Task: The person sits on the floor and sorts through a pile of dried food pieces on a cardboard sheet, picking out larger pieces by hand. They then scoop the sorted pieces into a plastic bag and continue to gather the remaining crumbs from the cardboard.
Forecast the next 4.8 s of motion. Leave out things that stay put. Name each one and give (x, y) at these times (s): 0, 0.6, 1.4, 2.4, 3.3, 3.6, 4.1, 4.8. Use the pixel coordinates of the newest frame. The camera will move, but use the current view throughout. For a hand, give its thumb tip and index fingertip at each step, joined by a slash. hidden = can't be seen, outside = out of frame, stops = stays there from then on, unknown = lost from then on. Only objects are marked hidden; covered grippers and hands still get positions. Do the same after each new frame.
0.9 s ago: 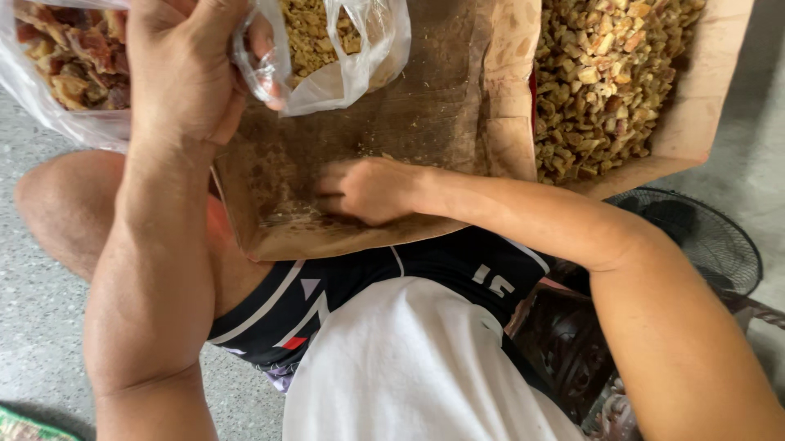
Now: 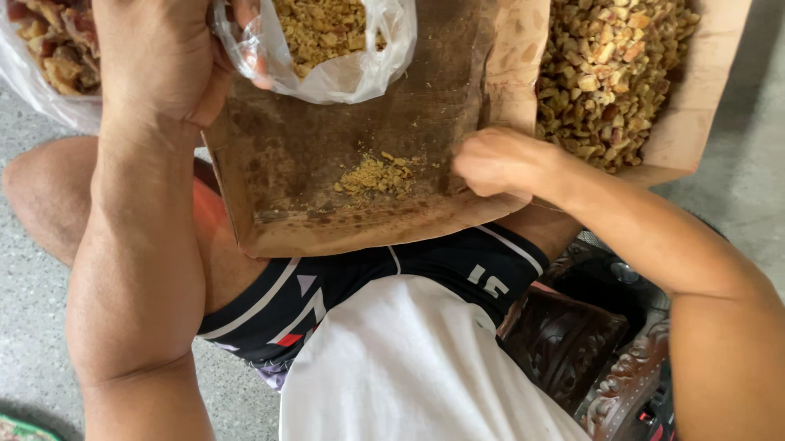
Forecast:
clear plastic bag of small yellow food bits: (319, 39) (324, 35) (325, 29) (300, 46) (315, 24) (320, 25) (321, 28) (323, 34)
left hand: outside/(243, 12) outside/(257, 5) outside outside outside outside outside outside
right hand: (480, 171)/(481, 179) (398, 193)/(367, 147) (328, 169)/(334, 162) (287, 14)/outside (374, 198)/(345, 189) (388, 184)/(362, 170) (397, 192)/(366, 185) (370, 92)/(371, 93)

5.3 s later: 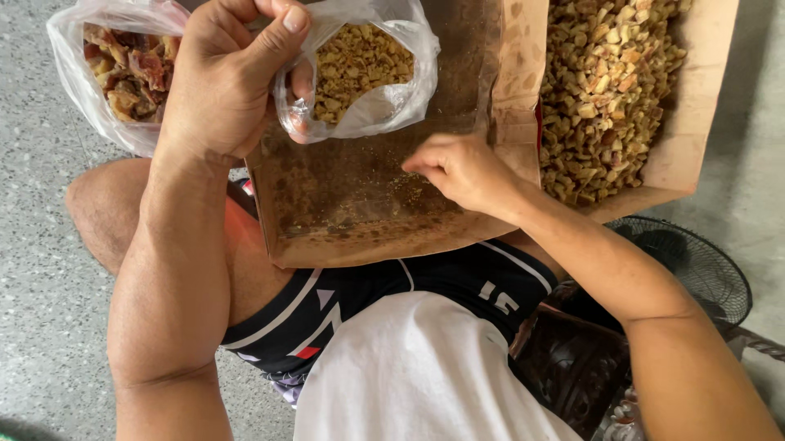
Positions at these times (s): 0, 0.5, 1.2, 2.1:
clear plastic bag of small yellow food bits: (358, 71) (369, 68) (390, 80) (393, 86)
left hand: (300, 19)/(309, 37) (311, 11)/(314, 24) (345, 69)/(346, 75) (333, 56)/(327, 66)
right hand: (420, 167)/(410, 166) (422, 198)/(423, 201) (426, 157)/(426, 158) (455, 130)/(464, 98)

